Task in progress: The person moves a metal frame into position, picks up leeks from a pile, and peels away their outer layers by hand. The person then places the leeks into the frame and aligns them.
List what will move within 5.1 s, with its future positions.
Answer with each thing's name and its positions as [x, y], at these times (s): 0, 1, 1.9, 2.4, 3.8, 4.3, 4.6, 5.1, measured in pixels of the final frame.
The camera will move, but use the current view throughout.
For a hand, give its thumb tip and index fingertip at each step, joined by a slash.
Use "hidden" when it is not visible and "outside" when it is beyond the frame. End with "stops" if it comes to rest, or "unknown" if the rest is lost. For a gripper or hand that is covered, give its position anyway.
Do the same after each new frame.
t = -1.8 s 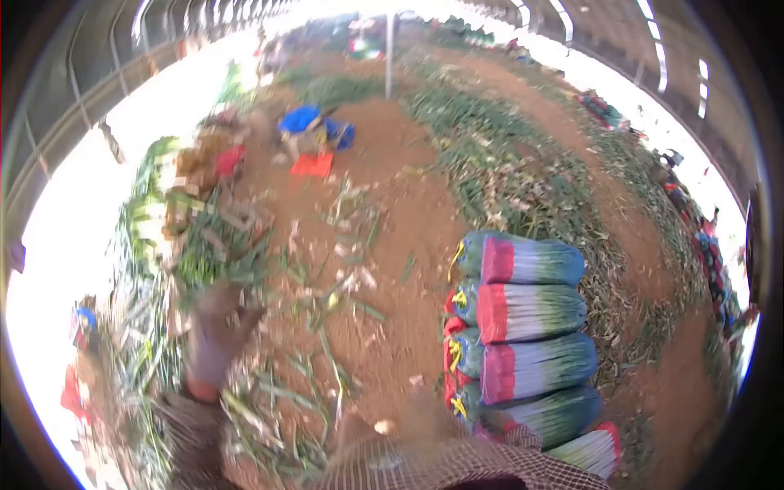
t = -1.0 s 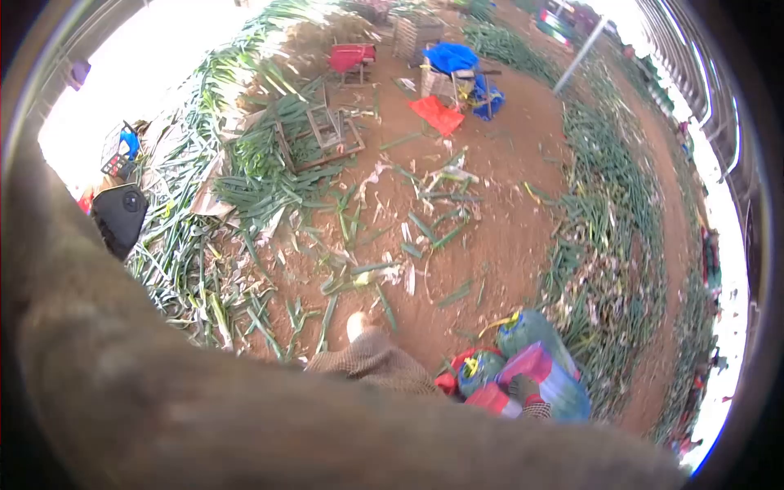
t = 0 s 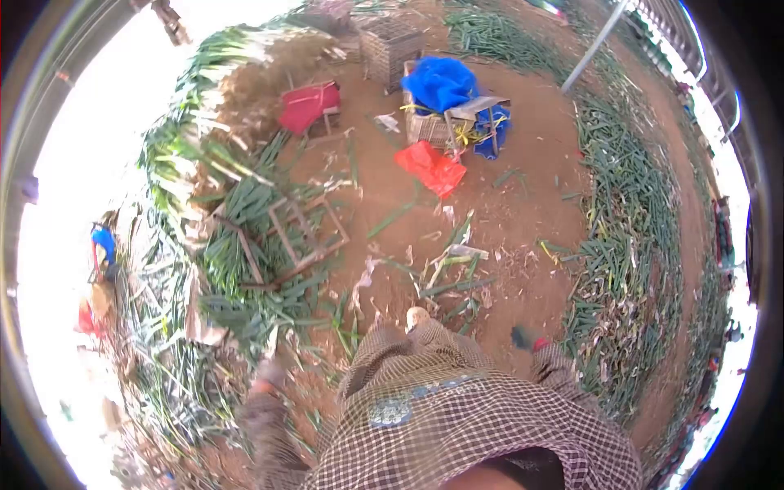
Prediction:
metal frame with end tray: [475, 114] [475, 114] [487, 105] [428, 124] [330, 196] [327, 196] stops
left hand: [266, 363]/[260, 356] [319, 131]/[328, 126] [374, 52]/[373, 56] [420, 95]/[419, 103] [372, 159]/[372, 164] [364, 164]/[363, 165] [364, 162]/[362, 163] [361, 156]/[359, 159]
right hand: [514, 332]/[513, 338] [477, 160]/[476, 174] [486, 109]/[490, 119] [401, 88]/[400, 90] [352, 140]/[352, 143] [347, 139]/[348, 142] stops

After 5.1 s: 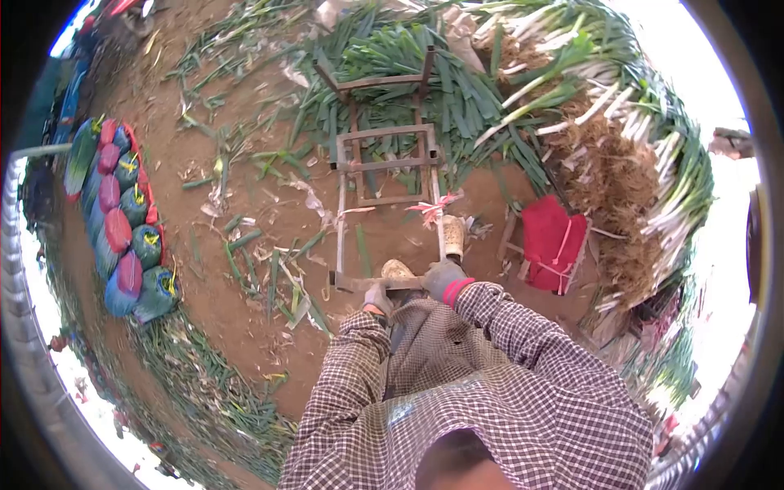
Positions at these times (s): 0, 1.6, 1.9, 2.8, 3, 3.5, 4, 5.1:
metal frame with end tray: [388, 214] [393, 201] [393, 197] [378, 216] [382, 216] [386, 213] [391, 209] [390, 208]
left hand: [401, 290]/[400, 286] [408, 274]/[401, 272] [405, 268]/[395, 271] [382, 304]/[374, 306] [383, 302]/[374, 304] [386, 294]/[377, 297] [380, 298]/[373, 301] [380, 297]/[379, 298]
right hand: [433, 288]/[432, 283] [470, 143]/[469, 141] [429, 131]/[426, 122] [423, 154]/[421, 155] [428, 158]/[430, 159] [424, 155]/[429, 159] [425, 155]/[430, 158] [423, 163]/[426, 162]

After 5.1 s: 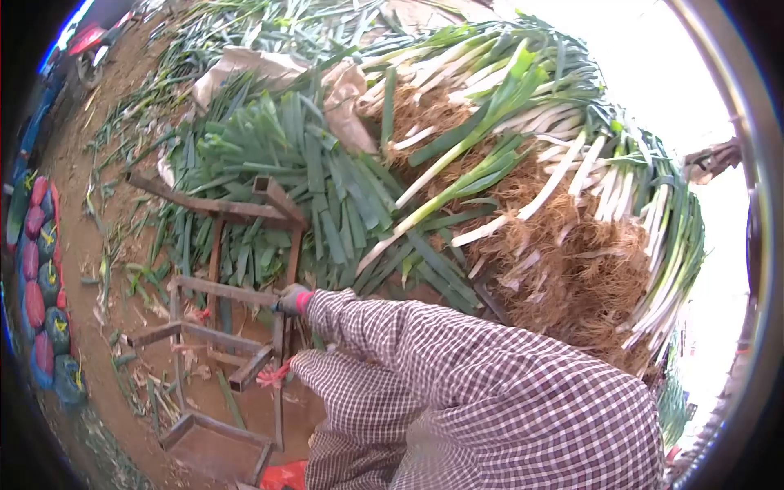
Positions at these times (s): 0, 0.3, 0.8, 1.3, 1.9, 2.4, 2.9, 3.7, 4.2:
metal frame with end tray: [223, 374] [223, 374] hidden hidden [204, 351] [210, 347] [220, 370] [216, 357] [213, 355]
pair of long leeks: [451, 178] [451, 178] hidden hidden [658, 155] [653, 198] stops

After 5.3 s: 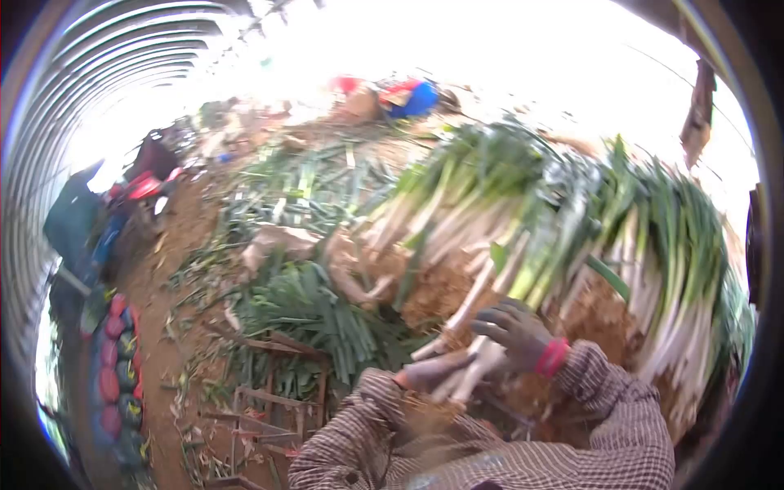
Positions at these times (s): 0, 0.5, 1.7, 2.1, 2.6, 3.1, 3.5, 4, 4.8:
small bunch of leeks with fanned leaves: [521, 300] [503, 331] [397, 381] [222, 371] [251, 410] [258, 415] [250, 412] [255, 406] [257, 407]
left hand: [473, 356]/[483, 355] [447, 421]/[447, 405] [358, 449]/[361, 419] [223, 433]/[218, 415] [248, 461]/[248, 458] [248, 445]/[238, 440] [256, 415]/[262, 416] [264, 420]/[263, 422] [260, 419]/[261, 423]
right hand: [489, 364]/[476, 325] [528, 294]/[503, 300] [448, 321]/[423, 319] [224, 307]/[214, 314] [240, 382]/[245, 390] [305, 352]/[305, 354] [307, 400]/[309, 401] [298, 406]/[307, 408] [365, 361]/[371, 357]

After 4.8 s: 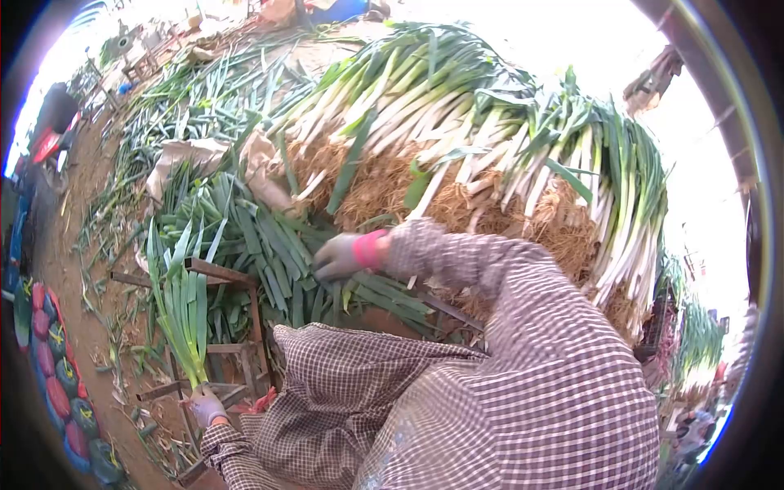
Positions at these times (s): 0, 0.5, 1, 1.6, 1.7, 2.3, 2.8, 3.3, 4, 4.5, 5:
small bunch of leeks with fanned leaves: [194, 367] [196, 366] [198, 375] [196, 374] [197, 374] [196, 377] [197, 390] stops
bunch of thick leeks with bushy roots: [423, 116] [423, 116] [413, 118] [417, 109] [413, 105] [399, 111] [416, 117] [362, 167] [302, 182] [300, 230] [69, 291]
left hand: [203, 383]/[205, 387] [210, 387]/[202, 389] [210, 391]/[207, 396] [209, 391]/[206, 395] [209, 389]/[207, 395] [215, 385]/[212, 388] [226, 357]/[210, 350] [318, 237]/[328, 213] [155, 366]/[161, 355] [244, 322]/[238, 291] [206, 452]/[199, 438]
right hand: [317, 277]/[320, 272] [418, 141]/[407, 128] [405, 129]/[395, 125] [402, 105]/[397, 104] [399, 112]/[392, 111] [402, 138]/[387, 127] [405, 137]/[392, 121] [344, 232]/[317, 213] [294, 233]/[262, 212] [281, 280]/[254, 271] [71, 370]/[62, 367]

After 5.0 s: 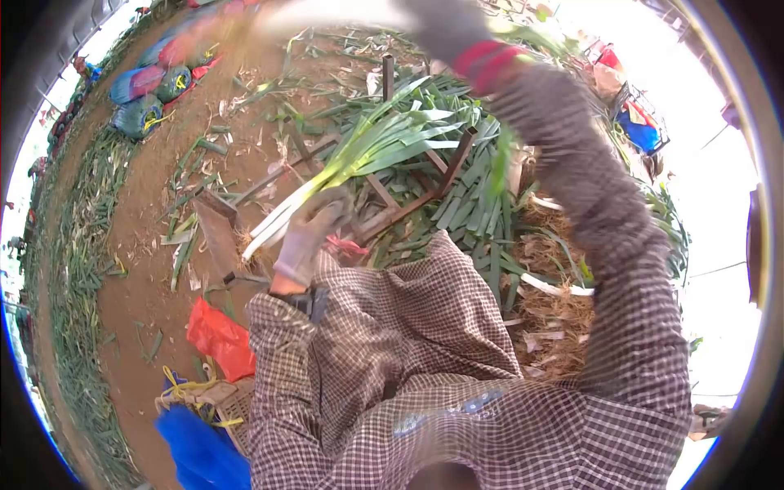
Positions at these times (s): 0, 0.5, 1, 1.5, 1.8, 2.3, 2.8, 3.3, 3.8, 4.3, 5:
bunch of thick leeks with bushy roots: [423, 15] [335, 177] [333, 191] [331, 190] [332, 190] [350, 179] [399, 130] stops
handful of white-stemmed leeks: hidden hidden hidden hidden hidden [619, 219] [619, 219] [619, 218] [628, 241] [659, 275] [624, 241]
left hand: [336, 205]/[342, 193] [279, 221]/[285, 218] [267, 217]/[276, 209] [257, 217]/[269, 212] [274, 249]/[287, 246] [338, 168]/[341, 163] [506, 141]/[495, 138] [494, 131]/[481, 133] stops
right hand: [404, 20]/[394, 7] [294, 185]/[285, 180] [362, 176]/[341, 157] [440, 114]/[441, 113] [504, 74]/[508, 64] [575, 262]/[573, 259] [623, 228]/[630, 215] [615, 213]/[618, 201] [627, 240]/[622, 228] [660, 270]/[657, 263] [625, 237]/[621, 229]

